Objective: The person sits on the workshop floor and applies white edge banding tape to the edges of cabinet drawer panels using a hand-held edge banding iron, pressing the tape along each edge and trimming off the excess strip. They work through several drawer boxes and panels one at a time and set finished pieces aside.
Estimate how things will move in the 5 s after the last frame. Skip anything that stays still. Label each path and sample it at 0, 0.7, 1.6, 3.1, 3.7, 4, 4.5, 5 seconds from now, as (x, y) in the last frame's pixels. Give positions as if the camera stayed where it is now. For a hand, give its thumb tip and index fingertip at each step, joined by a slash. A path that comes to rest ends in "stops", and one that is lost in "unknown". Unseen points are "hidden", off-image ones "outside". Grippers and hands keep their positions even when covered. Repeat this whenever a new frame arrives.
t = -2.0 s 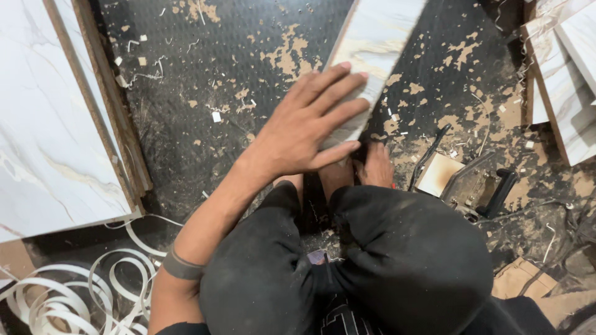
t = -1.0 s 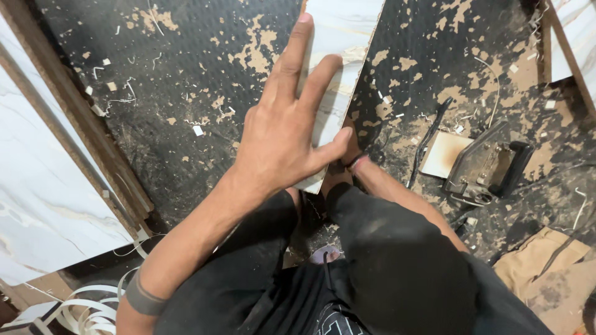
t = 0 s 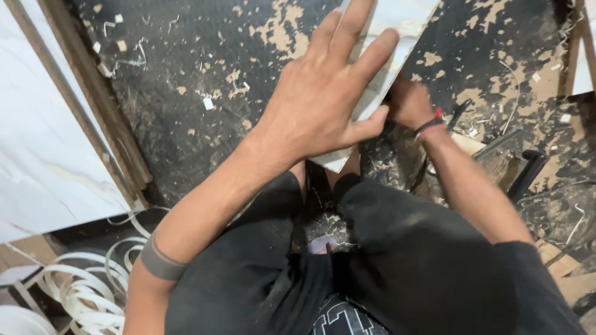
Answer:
white marble-patterned drawer box: (380, 56) (385, 72) (353, 70) (348, 48) (349, 45) (348, 47) (350, 45) (354, 47)
flat metal scraper blade: hidden hidden (368, 116) hidden hidden (348, 100) (341, 106) (379, 73)
left hand: (376, 107)/(390, 32) (387, 111)/(396, 28) (302, 114)/(300, 82) (324, 61)/(343, 9) (323, 50)/outside (322, 50)/outside (314, 63)/(334, 17) (325, 63)/(333, 17)
right hand: (378, 102)/(382, 74) (343, 109)/(336, 94) (355, 122)/(368, 101) (338, 111)/(331, 103) (313, 122)/(306, 104) (342, 104)/(347, 90) (346, 78)/(342, 85) (386, 41)/(380, 52)

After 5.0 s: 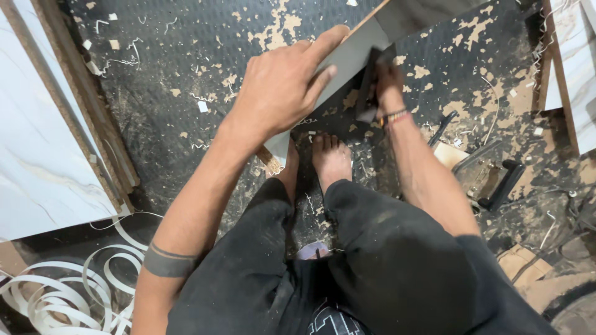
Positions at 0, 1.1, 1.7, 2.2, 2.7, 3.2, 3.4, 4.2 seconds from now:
white marble-patterned drawer box: (354, 58) (370, 70) (384, 74) (373, 77) (374, 74) (374, 72) (376, 67) (255, 47)
flat metal scraper blade: (370, 84) (354, 124) hidden hidden hidden hidden hidden (353, 135)
left hand: (326, 72)/(335, 28) (354, 117)/(361, 17) (371, 112)/(372, 26) (368, 103)/(369, 29) unknown
right hand: (377, 54)/(371, 64) (344, 132)/(357, 109) (391, 107)/(388, 84) (301, 125)/(295, 105) (332, 111)/(333, 99) (401, 34)/(395, 32) (410, 56)/(403, 48) (350, 126)/(354, 124)

